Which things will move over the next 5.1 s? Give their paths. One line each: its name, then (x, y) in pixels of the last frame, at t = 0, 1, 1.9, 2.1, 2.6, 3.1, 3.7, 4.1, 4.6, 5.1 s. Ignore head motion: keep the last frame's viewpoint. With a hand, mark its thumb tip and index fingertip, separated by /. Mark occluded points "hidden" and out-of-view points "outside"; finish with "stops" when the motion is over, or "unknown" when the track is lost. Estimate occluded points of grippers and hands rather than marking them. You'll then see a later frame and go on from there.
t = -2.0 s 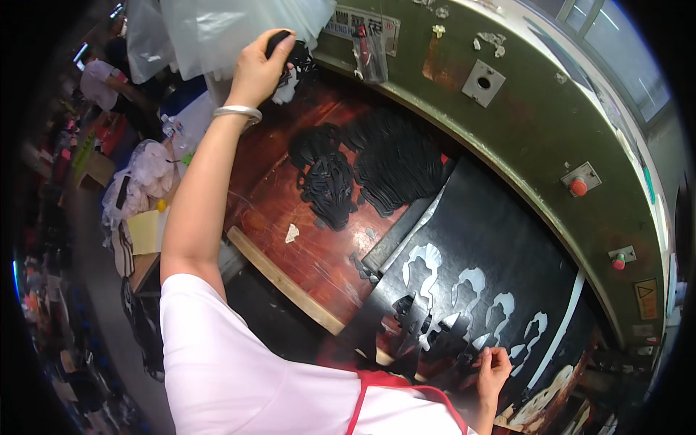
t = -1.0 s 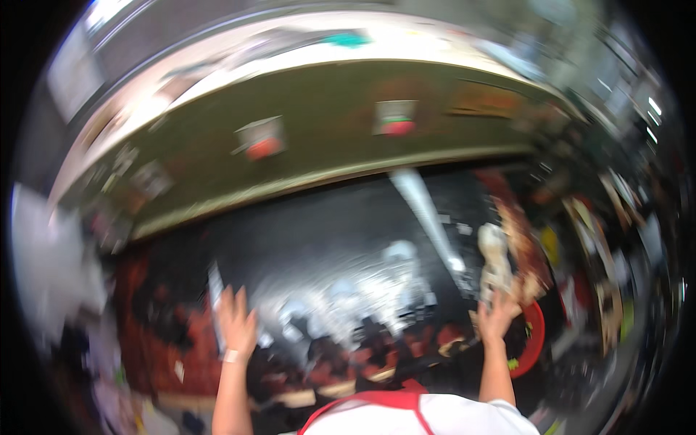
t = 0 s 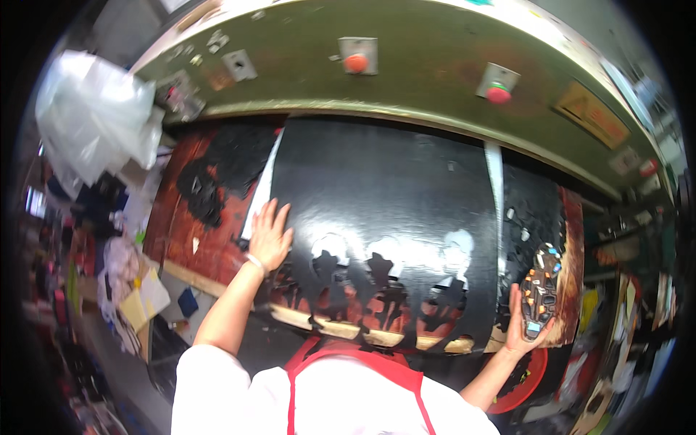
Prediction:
cream sole-shaped cutting die: (539, 291) (322, 167) hidden hidden (334, 140) (322, 159) (372, 169) (367, 170) (362, 129) (362, 129)
black rubber sheet with cutouts: (381, 228) (354, 199) (384, 168) (382, 166) (380, 176) (367, 191) (354, 194) (359, 199) (373, 184) (377, 180)
red-brown wooden sliding press table: (364, 234) (364, 234) (359, 209) (356, 198) (358, 204) (337, 208) (337, 208) (337, 208) (355, 200) (361, 199)
left hand: (290, 232)/(285, 206) (294, 212)/(284, 186) (290, 166)/(285, 172) (288, 162)/(284, 170) (279, 202)/(275, 210) (287, 200)/(284, 179) (279, 217)/(277, 195) (284, 201)/(284, 180) (279, 159)/(280, 145) (282, 179)/(278, 179)
right hand: (555, 316)/(541, 287) (303, 210)/(324, 172) (494, 107)/(538, 117) (504, 161)/(530, 166) (508, 199)/(520, 199) (307, 204)/(322, 163) (367, 221)/(394, 192) (359, 228)/(376, 200) (396, 153)/(426, 134) (484, 104)/(526, 113)

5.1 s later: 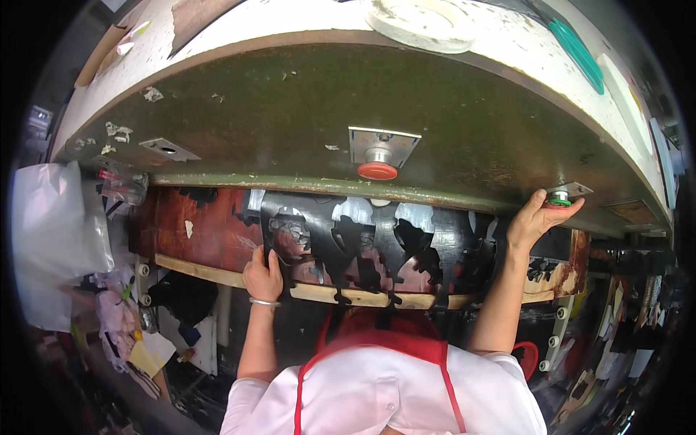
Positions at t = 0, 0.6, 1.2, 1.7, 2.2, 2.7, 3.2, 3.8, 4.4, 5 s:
cream sole-shaped cutting die: (380, 202) (380, 202) (372, 238) (457, 318) (520, 356) (433, 286) (419, 246) (429, 214) stops
black rubber sheet with cutouts: (386, 239) (380, 234) (344, 265) (367, 290) (370, 289) (372, 288) (375, 287) (373, 243) (392, 233) (369, 262)
red-brown wooden sliding press table: (364, 248) (336, 212) (359, 278) (359, 278) (359, 278) (359, 278) (358, 277) (359, 245) (355, 194) (345, 204)
left hand: (272, 251)/(266, 247) (288, 247)/(284, 250) (309, 274)/(293, 250) (284, 307)/(276, 286) unknown
right hand: (540, 189)/(579, 201) (523, 257)/(519, 260) (378, 272)/(395, 238) (449, 352)/(483, 323) (527, 376)/(524, 348) (419, 332)/(445, 319) (401, 286)/(436, 262) (534, 184)/(578, 199) (526, 250)/(520, 255) (492, 245)/(508, 232)

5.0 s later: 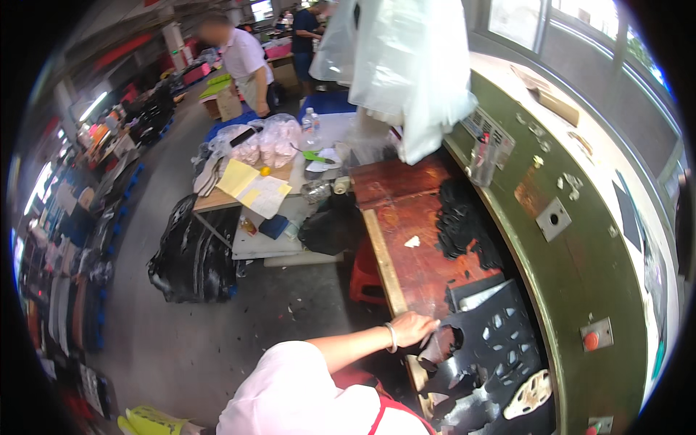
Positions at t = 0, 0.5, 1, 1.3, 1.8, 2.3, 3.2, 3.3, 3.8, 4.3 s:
cream sole-shaped cutting die: (530, 394) (505, 399) outside outside outside (520, 426) (531, 419) (532, 418) (538, 414) (518, 419)
black rubber sheet with cutouts: (495, 375) (468, 391) (464, 402) (477, 411) (477, 411) (457, 384) (464, 367) (470, 365) (482, 372) (439, 379)
red-brown wooden sliding press table: (478, 337) (432, 380) (432, 380) (432, 380) (432, 380) (427, 370) (439, 361) (447, 360) (463, 365) (431, 376)
left hand: (436, 324)/(425, 330) (450, 354)/(471, 345) (452, 352)/(467, 342) (499, 428)/(519, 422) (473, 414)/(478, 418) (418, 297)/(423, 293) (470, 278)/(454, 282) (473, 279)/(457, 281) (447, 285)/(437, 291) (454, 302)/(465, 291)
right hand: outside (468, 413)/(503, 414) outside outside outside outside (573, 417)/outside (553, 434)/outside outside (485, 434)/outside

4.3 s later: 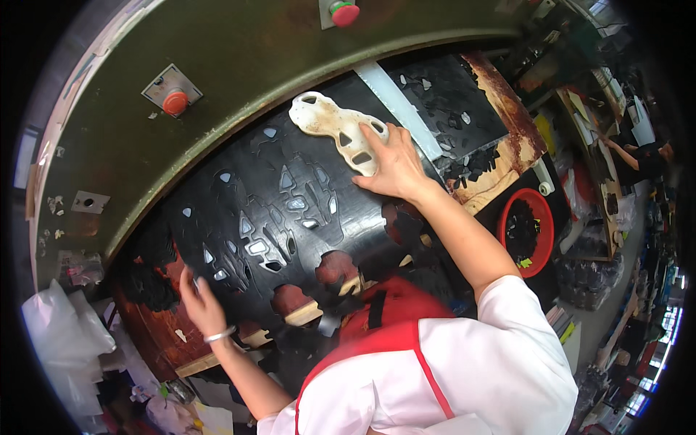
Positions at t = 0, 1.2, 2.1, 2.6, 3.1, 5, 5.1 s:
cream sole-shaped cutting die: (341, 130) (512, 167) (517, 186) stops
black rubber sheet with cutouts: (299, 212) (299, 212) (299, 212) (299, 212) (299, 212) (328, 255) (326, 254)
bunch of black cut rubber pieces: hidden hidden (339, 251) (325, 248) (340, 251) (224, 282) (158, 268)
left hand: (199, 281)/(187, 269) (400, 258)/(401, 241) (359, 311)/(365, 291) (323, 254)/(323, 252) (330, 248)/(341, 259) (187, 278)/(202, 272) (106, 253)/(119, 245)
right hand: (359, 180)/(365, 126) (501, 201)/(522, 183) (402, 288)/(408, 280) (392, 291)/(395, 288) (350, 266)/(351, 271) (317, 305)/(327, 311) (317, 309)/(331, 312)

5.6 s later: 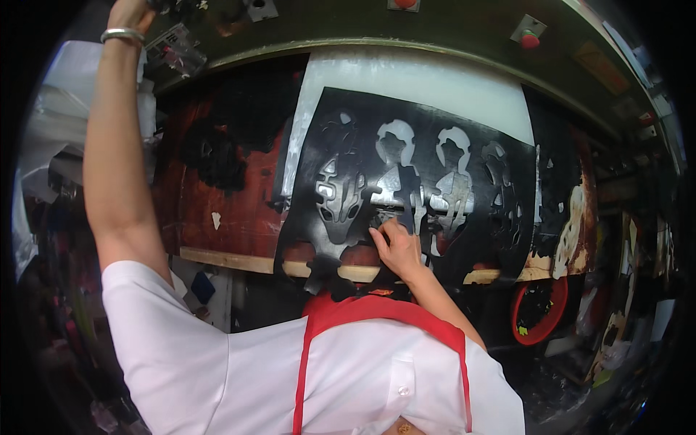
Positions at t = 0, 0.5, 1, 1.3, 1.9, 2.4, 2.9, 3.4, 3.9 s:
black rubber sheet with cutouts: (413, 190) (403, 188) (403, 188) (403, 188) (396, 184) (417, 186) (423, 187) (421, 184) (400, 193)
bunch of black cut rubber pieces: (174, 9) (324, 174) (313, 144) (341, 144) (296, 117) (339, 145) (343, 147) (259, 103) (113, 81)
left hand: outside (339, 240)/(344, 226) (292, 134)/(307, 132) (356, 165)/(365, 165) (268, 73)/(279, 81) (339, 124)/(347, 134) (358, 142)/(364, 157) (263, 79)/(278, 83) (85, 56)/(94, 53)
right hand: (371, 232)/(382, 234) (364, 231)/(362, 238) (365, 223)/(375, 218) (358, 171)/(377, 183) (381, 173)/(383, 184) (353, 166)/(367, 179) (367, 172)/(372, 179) (377, 185)/(386, 193) (396, 193)/(405, 195)

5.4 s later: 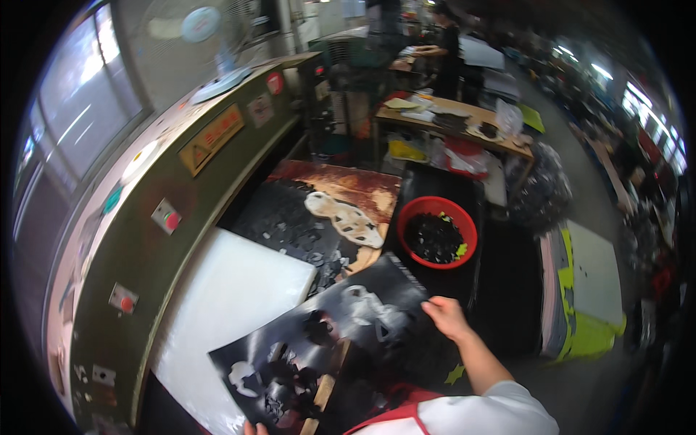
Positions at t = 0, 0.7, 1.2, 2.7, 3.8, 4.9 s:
black rubber sheet with cutouts: (332, 343) outside hidden hidden hidden hidden
uncut black rubber sheet: hidden hidden hidden (493, 321) (585, 394) (248, 369)
left hand: (260, 424)/(259, 419) (563, 403)/(569, 393) unknown

